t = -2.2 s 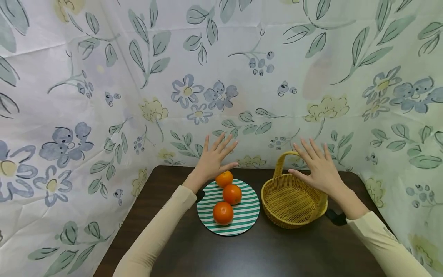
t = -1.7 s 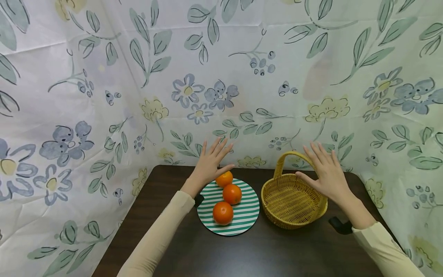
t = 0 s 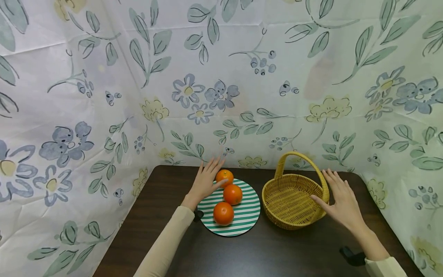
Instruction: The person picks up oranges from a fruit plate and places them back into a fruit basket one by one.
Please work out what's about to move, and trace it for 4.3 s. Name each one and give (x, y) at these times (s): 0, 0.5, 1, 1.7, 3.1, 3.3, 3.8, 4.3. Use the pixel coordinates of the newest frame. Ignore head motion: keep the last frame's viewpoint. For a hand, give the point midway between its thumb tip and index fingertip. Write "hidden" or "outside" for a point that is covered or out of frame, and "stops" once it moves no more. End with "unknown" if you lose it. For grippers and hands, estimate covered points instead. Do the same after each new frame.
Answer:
right hand: (319, 185) (319, 192) (318, 200) (319, 209) (317, 216) (317, 216) (316, 214) (312, 211)

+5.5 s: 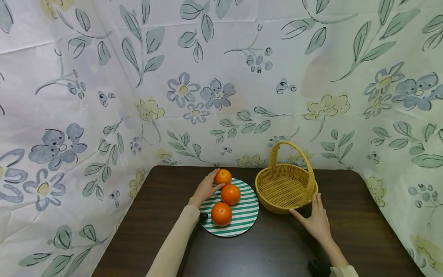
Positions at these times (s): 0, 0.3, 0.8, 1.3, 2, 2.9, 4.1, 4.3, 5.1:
orange: (223, 178) (223, 178) (223, 178) (223, 178) (222, 178) (222, 174) (238, 170) (240, 170) (251, 172)

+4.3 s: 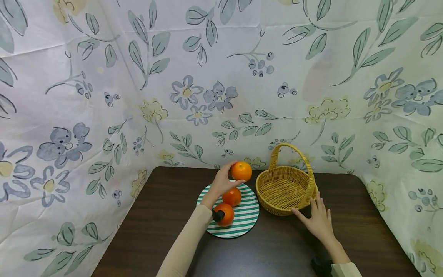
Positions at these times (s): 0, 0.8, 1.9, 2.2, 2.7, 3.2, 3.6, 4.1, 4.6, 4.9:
orange: (242, 172) (252, 173) (259, 177) (260, 178) (261, 179) (263, 180) (265, 180) (267, 181) (269, 182) (271, 182)
left hand: (241, 171) (252, 173) (259, 177) (260, 178) (262, 179) (264, 179) (266, 178) (268, 180) (271, 180) (272, 181)

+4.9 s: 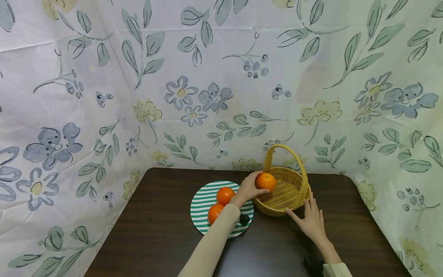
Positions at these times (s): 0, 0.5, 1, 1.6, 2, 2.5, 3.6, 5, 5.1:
left hand: (266, 182) (268, 182) (269, 184) (269, 185) (269, 184) (267, 182) (264, 181) (247, 191) (246, 192)

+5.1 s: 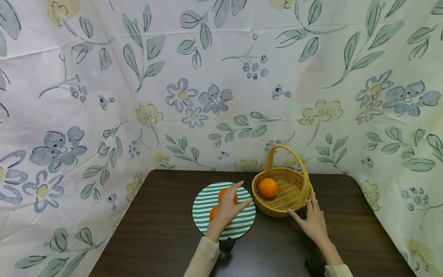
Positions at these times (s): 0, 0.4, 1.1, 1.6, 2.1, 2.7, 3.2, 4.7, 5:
orange: (219, 217) (219, 217) (219, 217) (219, 217) (221, 216) (220, 216) (223, 216) (240, 210) (242, 208)
left hand: (247, 192) (245, 196) (236, 205) (230, 211) (226, 214) (225, 216) (227, 215) (245, 209) (247, 206)

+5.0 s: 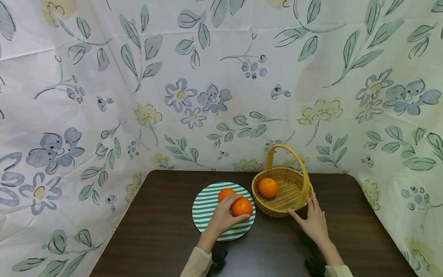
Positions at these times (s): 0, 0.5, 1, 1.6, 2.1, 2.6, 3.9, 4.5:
orange: (242, 209) (246, 207) (249, 202) (256, 198) (261, 197) (264, 197) (274, 197) (276, 196)
left hand: (246, 207) (250, 204) (254, 199) (260, 196) (266, 195) (269, 194) (280, 193) (282, 192)

